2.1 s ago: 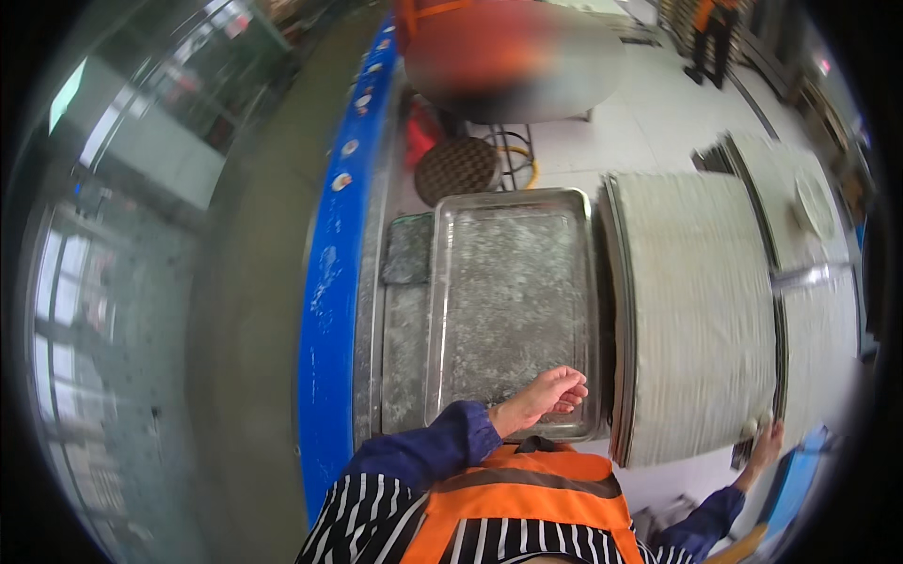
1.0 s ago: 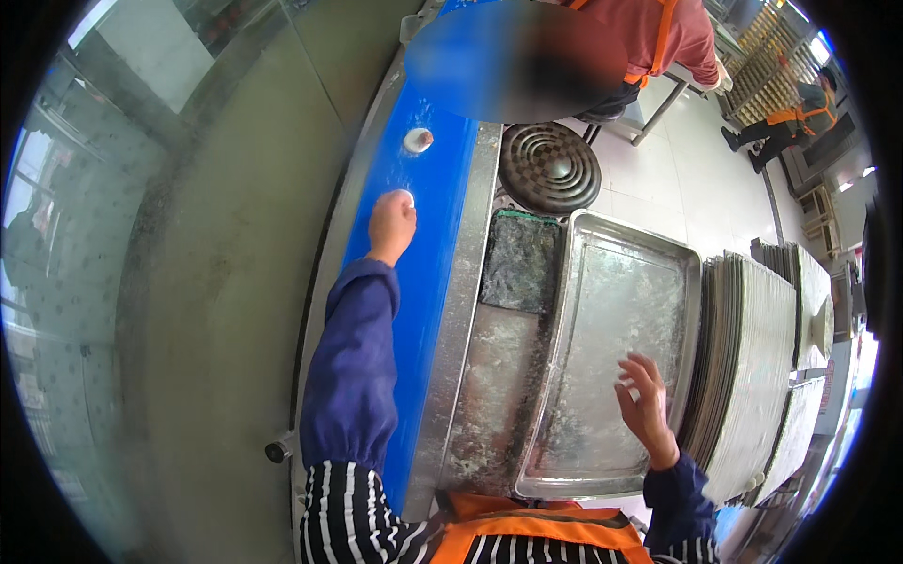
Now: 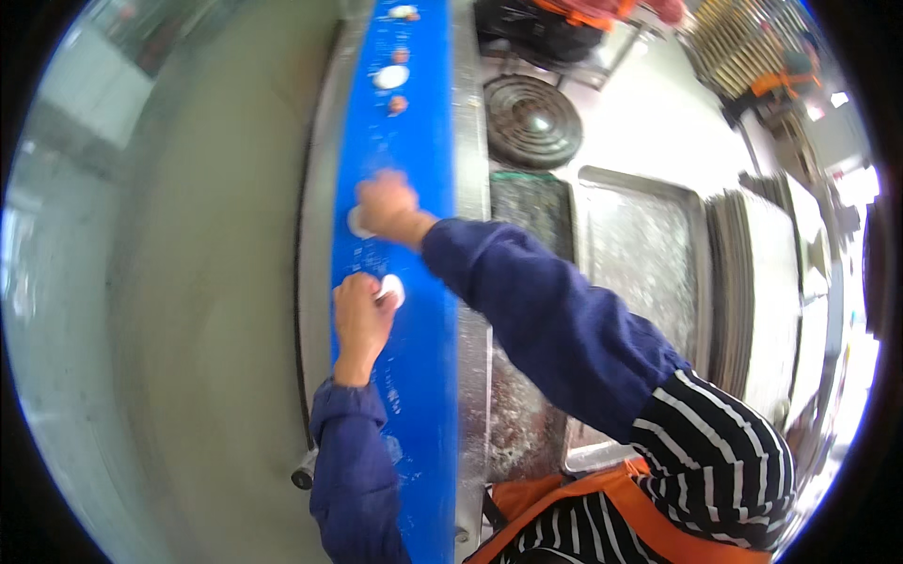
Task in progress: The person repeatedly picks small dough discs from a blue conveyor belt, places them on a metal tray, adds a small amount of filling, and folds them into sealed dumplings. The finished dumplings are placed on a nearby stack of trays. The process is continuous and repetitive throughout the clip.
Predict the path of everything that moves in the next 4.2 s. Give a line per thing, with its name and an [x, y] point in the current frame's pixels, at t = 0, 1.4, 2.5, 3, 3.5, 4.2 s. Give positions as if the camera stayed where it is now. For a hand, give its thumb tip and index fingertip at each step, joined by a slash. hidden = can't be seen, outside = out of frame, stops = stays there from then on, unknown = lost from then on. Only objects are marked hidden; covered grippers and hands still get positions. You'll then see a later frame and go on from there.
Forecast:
dough disc with filling: [391, 292] [510, 264] stops
dough disc with filling: [363, 220] [656, 234] [534, 194] stops
dumpling wrapper with filling: [404, 13] [404, 13] [435, 57] [416, 102] [414, 141] [681, 365]
left hand: [387, 297]/[371, 292] [563, 214]/[557, 202] [420, 92]/[410, 87] [399, 126]/[389, 124] [400, 168]/[387, 161] [638, 308]/[610, 303]
right hand: [363, 219]/[361, 205] [632, 262]/[628, 246] [662, 325]/[663, 308] [662, 316]/[661, 302] [647, 303]/[645, 288] [631, 283]/[615, 295]

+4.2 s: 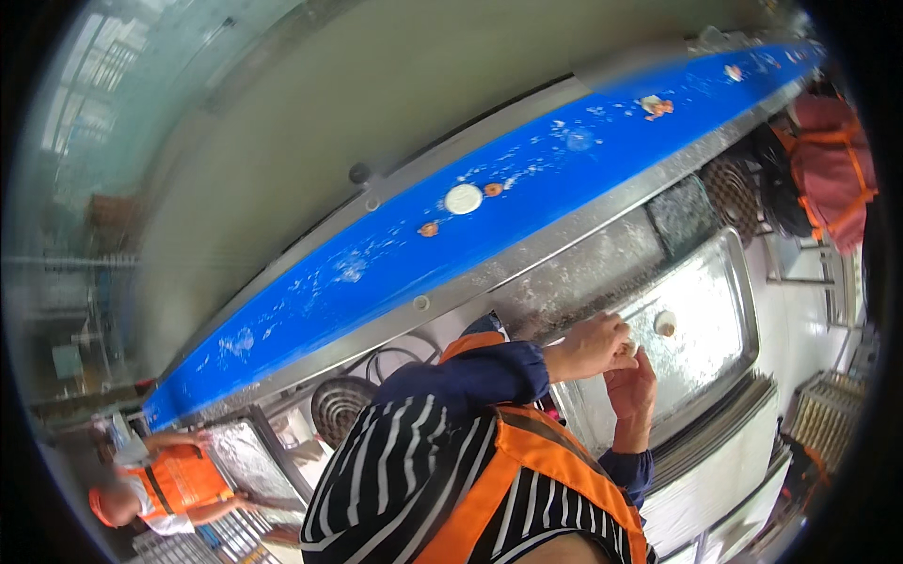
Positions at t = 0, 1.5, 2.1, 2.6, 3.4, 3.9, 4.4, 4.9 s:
dumpling wrapper with filling: [626, 348] [705, 345] [730, 302] [738, 270] [744, 246] [743, 233] [742, 222] [745, 205]
left hand: [631, 360]/[621, 338] [662, 341]/[669, 337] [687, 313]/[693, 309] [697, 286]/[703, 284] [702, 263]/[722, 251] [714, 232]/[711, 259] [718, 227]/[714, 250] [719, 211]/[714, 229]
right hand: [644, 348]/[628, 340] [671, 355]/[681, 349] [695, 324]/[702, 322] [705, 298]/[710, 296] [711, 268]/[716, 266] [719, 256]/[724, 253] [719, 247]/[722, 247] [721, 233]/[724, 229]

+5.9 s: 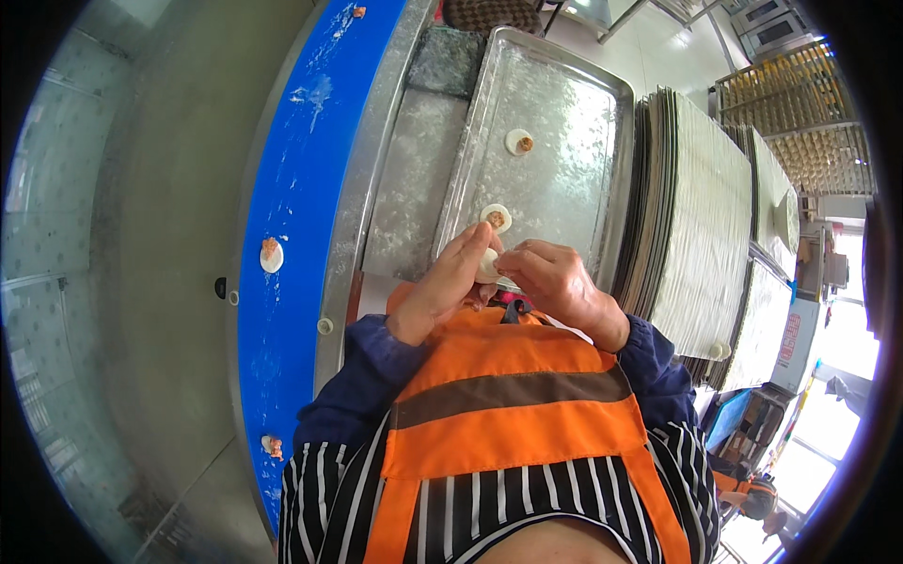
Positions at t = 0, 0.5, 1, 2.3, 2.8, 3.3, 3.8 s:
dumpling wrapper with filling: [488, 265] [498, 235] [502, 197] [684, 309] stops
dumpling wrapper with filling: [271, 255] [271, 255] hidden [637, 176] [679, 206] [694, 158] [659, 92]
left hand: [481, 218]/[500, 257] [484, 191]/[505, 218] [285, 251]/[270, 254] [544, 131]/[547, 138] [581, 157]/[583, 167] [595, 175]/[601, 185] [564, 148]/[567, 137]
right hand: [510, 274]/[506, 267] [499, 259]/[491, 215] [509, 210]/[499, 183] [680, 304]/[688, 308] [683, 301]/[690, 306] [669, 253]/[672, 245] [579, 152]/[573, 151]

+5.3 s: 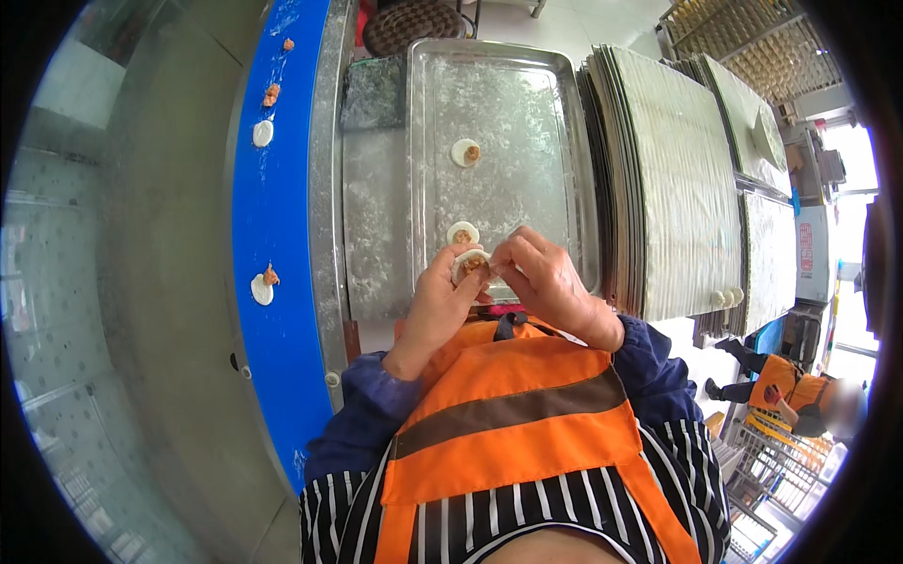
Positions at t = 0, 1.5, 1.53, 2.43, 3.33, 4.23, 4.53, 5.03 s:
dumpling wrapper with filling: [473, 268] [480, 224] [479, 221] [462, 170] [509, 173] [502, 119] [495, 120] [469, 123]
white dough disc: [262, 134] [262, 134] [262, 134] [268, 279] [361, 179] [434, 132] [464, 116] hidden
left hand: [480, 270]/[482, 247] [476, 232]/[475, 208] [475, 227]/[473, 201] [272, 289]/[260, 291] [359, 186]/[359, 182] [481, 101]/[513, 122] [479, 95]/[506, 124] [452, 96]/[478, 132]
right hand: [500, 263]/[500, 257] [488, 224]/[482, 212] [486, 219]/[479, 205] [484, 164]/[476, 156] [533, 180]/[531, 170] [519, 118]/[519, 110] [510, 124]/[506, 109] [482, 128]/[483, 112]

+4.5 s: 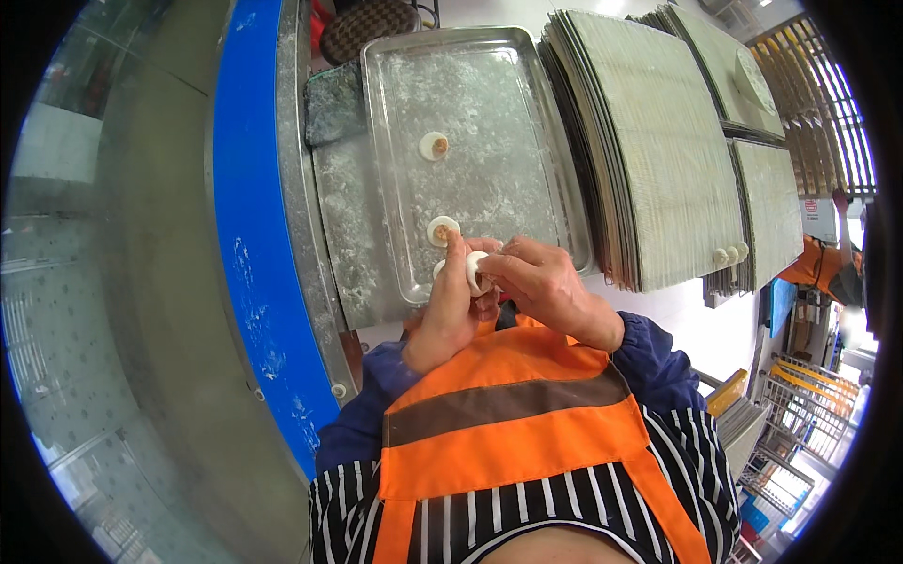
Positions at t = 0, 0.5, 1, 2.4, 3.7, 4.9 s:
dumpling wrapper with filling: [478, 272] [449, 288] [439, 284] [422, 233] [698, 218] [704, 227]
white dough disc: [439, 271] hidden hidden hidden hidden [456, 221]
left hand: [445, 229]/[491, 259] [413, 242]/[461, 279] [408, 240]/[453, 265] [386, 195]/[435, 227] [461, 182]/[489, 202] [458, 215]/[458, 212]
right hand: [498, 276]/[489, 266] [468, 295]/[463, 285] [458, 290]/[454, 284] [450, 244]/[443, 232] [693, 215]/[702, 216] [494, 203]/[483, 205]

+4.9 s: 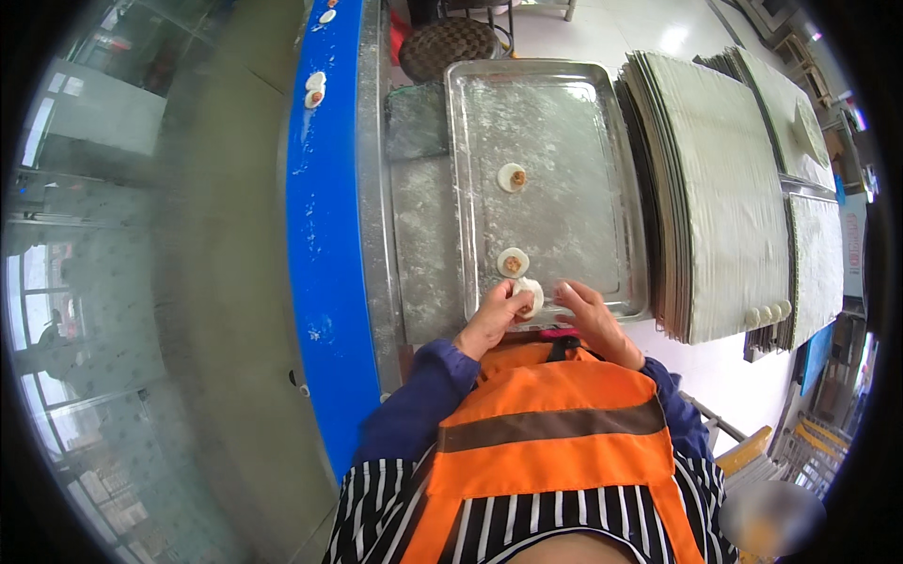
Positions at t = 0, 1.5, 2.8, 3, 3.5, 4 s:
white dough disc: [526, 296] [543, 275] [535, 282] [535, 279] [524, 278] [543, 285]
white dough disc: [327, 17] [327, 17] [327, 17] [327, 17] [305, 191] [424, 220]
lump of meat filling: hidden [311, 45] [307, 102] [281, 106] [339, 153] [421, 222]
left hand: [529, 291]/[529, 287] [301, 184]/[296, 182] [309, 98]/[308, 97] [286, 109]/[287, 104] [317, 195]/[307, 187] [436, 235]/[426, 218]
right hand: [566, 285]/[554, 284] [563, 261]/[542, 258] [555, 270]/[539, 264] [554, 268]/[538, 263] [540, 264]/[523, 259] [561, 281]/[545, 269]

